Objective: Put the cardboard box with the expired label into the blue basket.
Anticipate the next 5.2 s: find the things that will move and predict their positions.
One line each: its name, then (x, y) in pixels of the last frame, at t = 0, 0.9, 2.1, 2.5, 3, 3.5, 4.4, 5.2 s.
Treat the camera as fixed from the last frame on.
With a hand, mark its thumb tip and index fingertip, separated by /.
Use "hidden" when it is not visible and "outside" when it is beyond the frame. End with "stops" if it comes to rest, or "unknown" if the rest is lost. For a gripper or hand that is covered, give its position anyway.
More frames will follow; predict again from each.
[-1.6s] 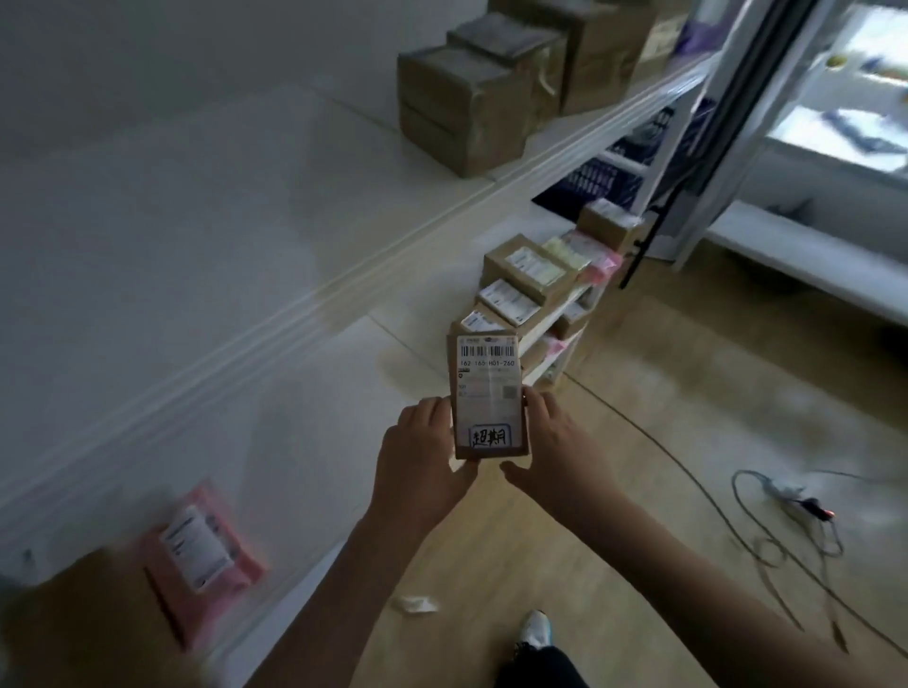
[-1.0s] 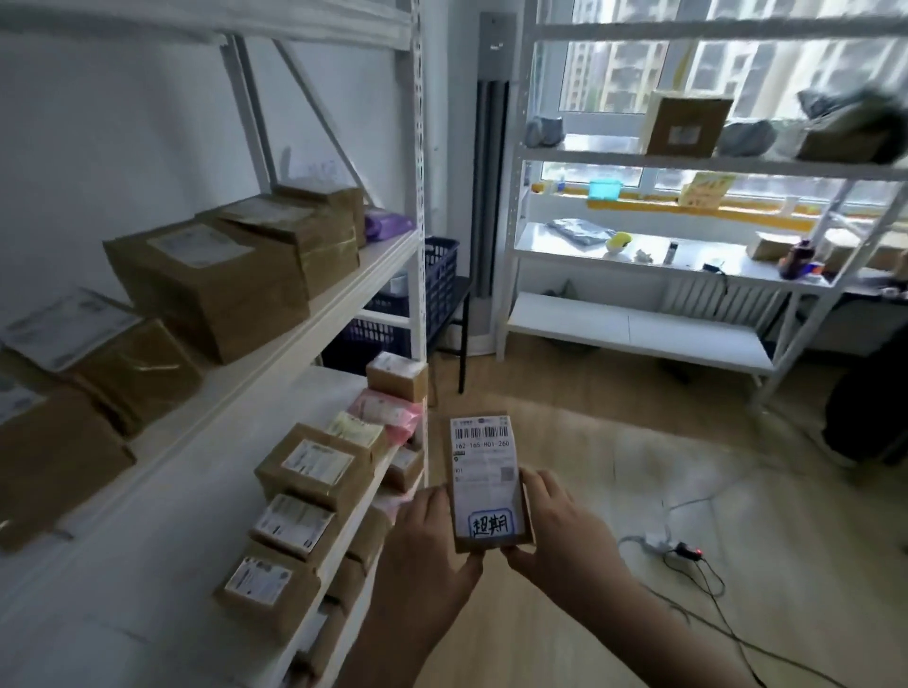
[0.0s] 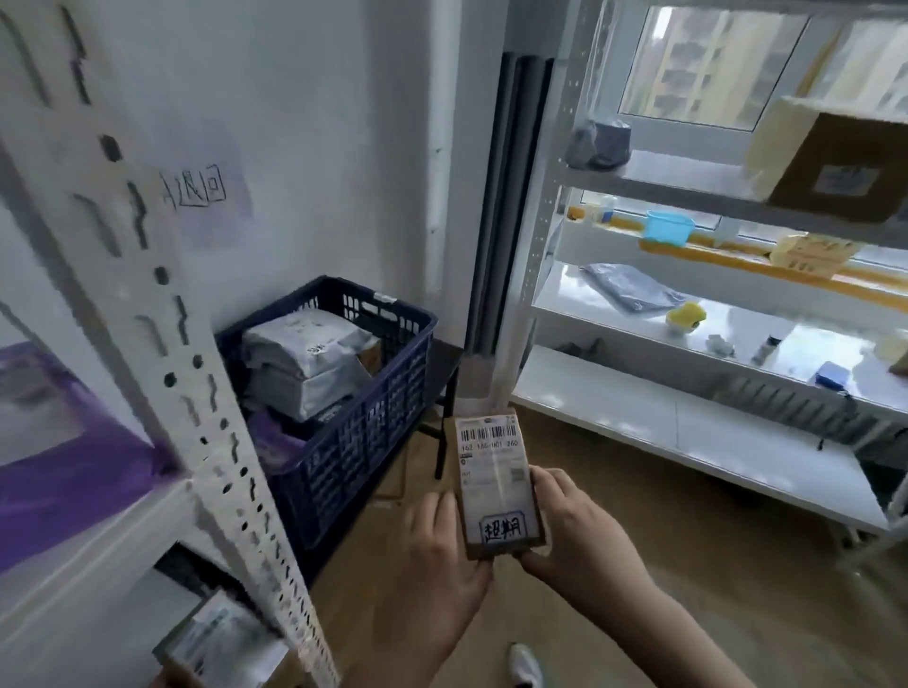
small narrow cardboard box with blue-outlined sticker: (495, 482) (401, 275) (351, 280) (349, 285) (350, 286) (343, 290) (335, 297) (356, 281)
left hand: (497, 559)/(466, 513) (416, 315)/(387, 304) (369, 315)/(342, 313) (368, 322)/(342, 323) (367, 322)/(343, 322) (355, 332)/(335, 325) (347, 339)/(333, 330) (366, 321)/(343, 318)
right hand: (508, 546)/(516, 468) (418, 306)/(403, 279) (374, 302)/(360, 290) (372, 304)/(361, 292) (376, 313)/(352, 295) (369, 322)/(337, 298) (358, 336)/(345, 332) (381, 305)/(363, 294)

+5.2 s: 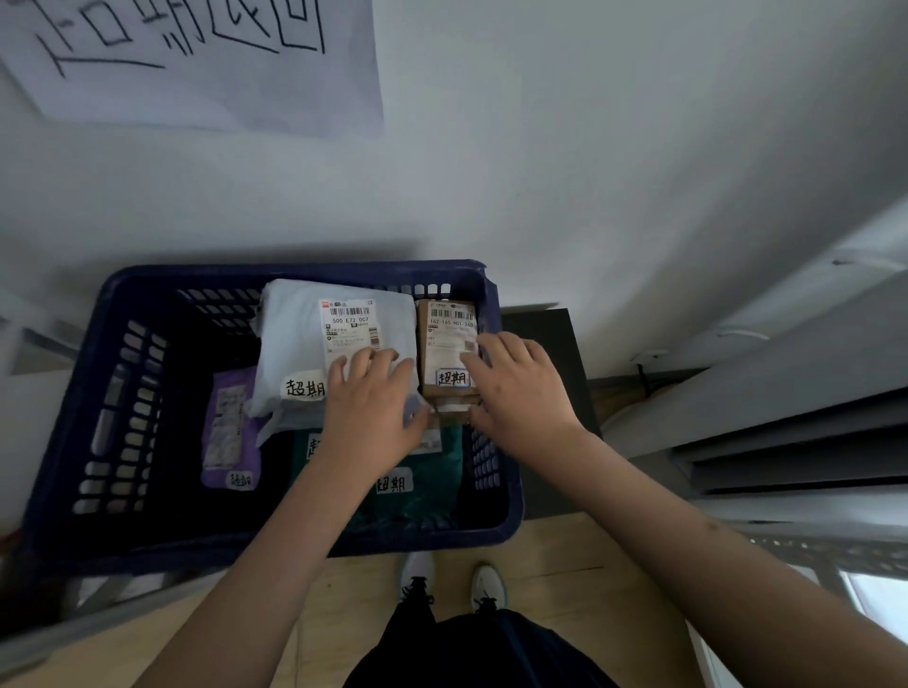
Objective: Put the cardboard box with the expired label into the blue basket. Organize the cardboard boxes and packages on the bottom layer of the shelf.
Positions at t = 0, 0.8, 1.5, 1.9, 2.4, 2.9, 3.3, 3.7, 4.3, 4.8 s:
small narrow cardboard box with blue-outlined sticker: (448, 349) (442, 421) hidden hidden hidden hidden hidden hidden hidden hidden
left hand: (424, 409)/(406, 369) (270, 657)/(222, 604) outside outside outside outside outside outside outside outside
right hand: (474, 403)/(470, 358) (388, 580)/(386, 508) outside outside outside outside outside outside outside outside

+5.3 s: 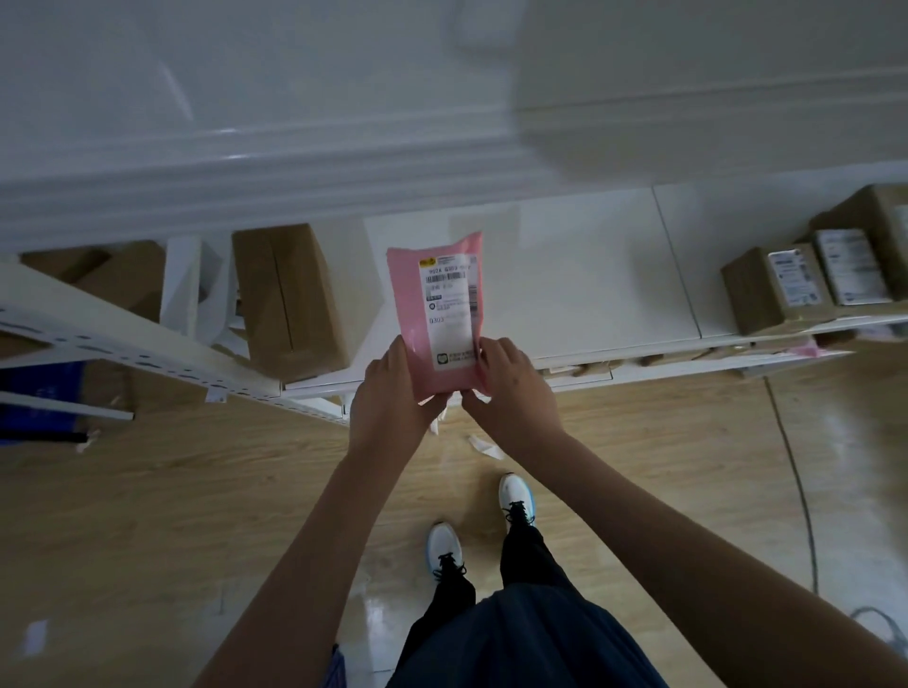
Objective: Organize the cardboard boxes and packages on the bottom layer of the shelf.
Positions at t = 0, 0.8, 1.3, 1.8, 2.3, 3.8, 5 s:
flat pink mailer with yellow-marked label: (441, 315) (552, 313) (611, 293) (593, 293) (600, 298) stops
long taped cardboard box with handwritten sticker: (291, 301) (291, 301) (291, 301) (291, 301) (291, 301) (393, 297) (383, 322)
left hand: (449, 394)/(409, 351) (571, 370)/(530, 348) (621, 344)/(593, 325) (501, 353)/(481, 335) (320, 398)/(302, 379) (402, 396)/(380, 370) (384, 400)/(340, 347)
right hand: (465, 393)/(478, 356) (580, 371)/(586, 345) (640, 345)/(649, 326) (585, 345)/(605, 295) (409, 370)/(407, 321) (417, 367)/(435, 324) (423, 395)/(439, 361)

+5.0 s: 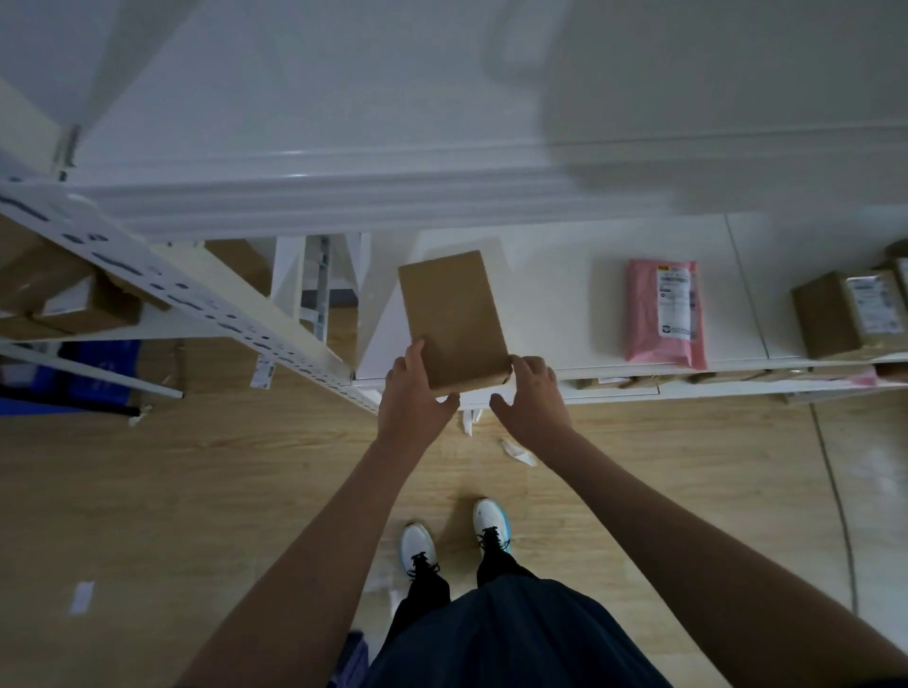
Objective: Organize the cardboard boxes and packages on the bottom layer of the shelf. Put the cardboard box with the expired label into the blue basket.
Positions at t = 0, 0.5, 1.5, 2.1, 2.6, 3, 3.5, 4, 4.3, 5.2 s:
long taped cardboard box with handwritten sticker: (454, 322) (384, 328) (452, 323) (826, 478) outside outside outside outside outside outside
left hand: (458, 397)/(419, 343) (394, 405)/(362, 368) (436, 411)/(406, 344) (765, 553)/(792, 466) outside outside outside outside outside outside
right hand: (495, 396)/(510, 363) (416, 396)/(416, 350) (446, 411)/(480, 343) (782, 572)/(894, 534) outside outside outside outside outside outside

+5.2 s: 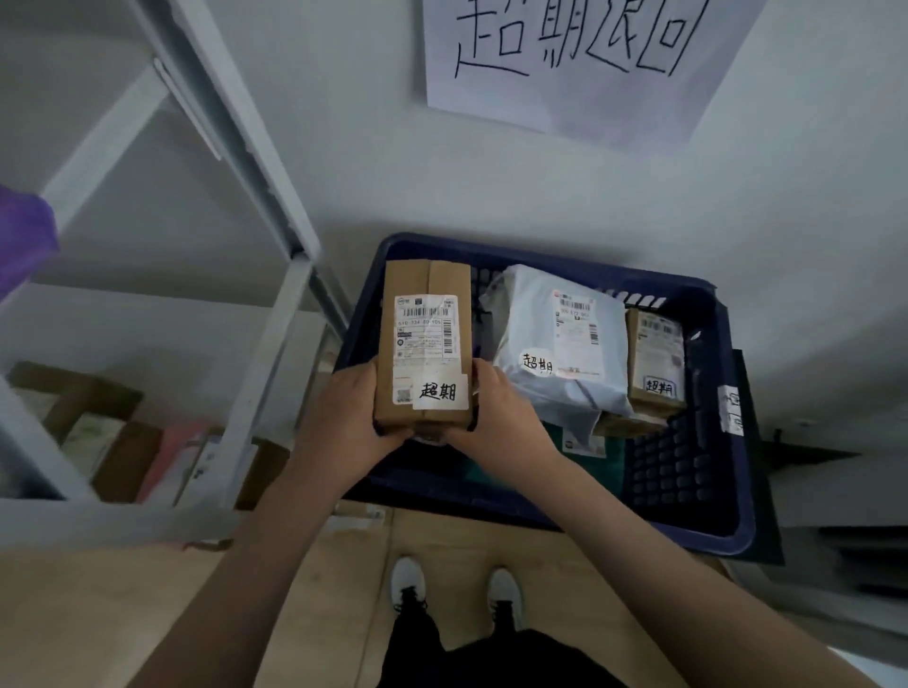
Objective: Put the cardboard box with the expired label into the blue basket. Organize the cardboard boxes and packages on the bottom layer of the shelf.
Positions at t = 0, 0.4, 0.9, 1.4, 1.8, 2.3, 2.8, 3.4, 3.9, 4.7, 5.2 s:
long taped cardboard box with handwritten sticker: (426, 345) (439, 354) (432, 406) (425, 403) (419, 400) (419, 400) (419, 400) hidden hidden hidden hidden
left hand: (418, 436)/(404, 373) (416, 424)/(401, 370) (406, 430)/(407, 384) (408, 413)/(404, 378) (344, 513)/(335, 477) outside/(110, 656) outside outside outside (53, 647)/(87, 596) (256, 530)/(267, 479)
right hand: (435, 424)/(458, 365) (449, 415)/(465, 379) (433, 417)/(442, 388) (447, 405)/(459, 371) (413, 450)/(418, 404) (208, 645)/(214, 573) outside outside outside (133, 633)/(170, 610) (284, 537)/(312, 521)

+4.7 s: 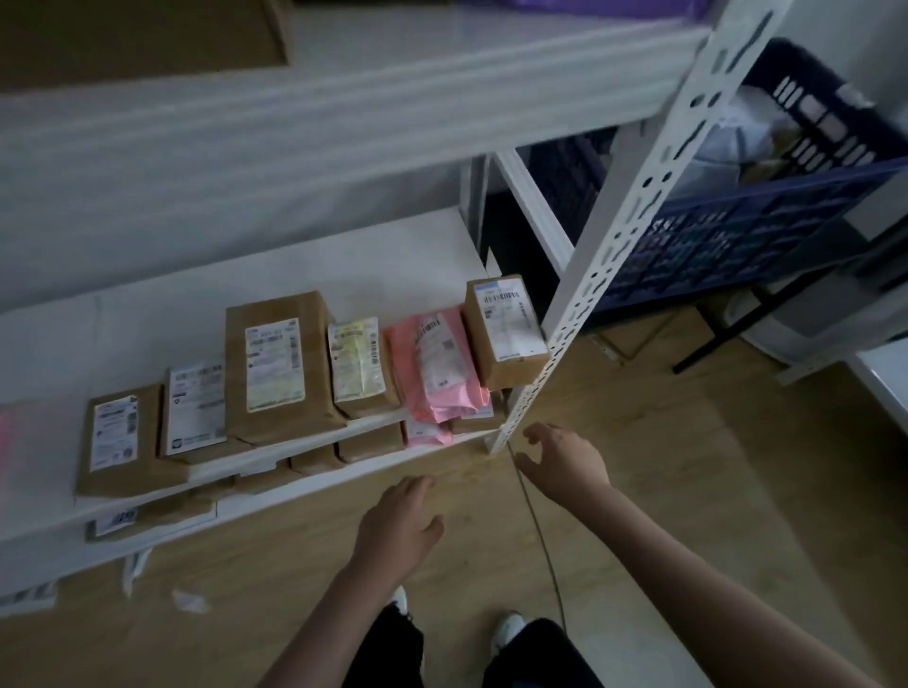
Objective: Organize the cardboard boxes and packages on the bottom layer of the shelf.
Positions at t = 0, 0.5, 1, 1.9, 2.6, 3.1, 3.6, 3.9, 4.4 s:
small cardboard box with white shipping label: (480, 411) (474, 406) (474, 398) (469, 431) (466, 447) stops
left hand: (445, 507)/(435, 468) (461, 435)/(444, 392) (468, 424)/(447, 393) (462, 455)/(438, 425) (464, 460)/(438, 426) (471, 445)/(450, 417) (421, 472)/(408, 455) (418, 469)/(406, 448) (421, 451)/(406, 430)
right hand: (515, 454)/(522, 435) (483, 436)/(499, 412) (478, 422)/(491, 406) (485, 451)/(495, 421) (486, 458)/(491, 428) (496, 441)/(508, 434) (454, 476)/(457, 462) (448, 463)/(448, 448) (447, 447)/(446, 434)

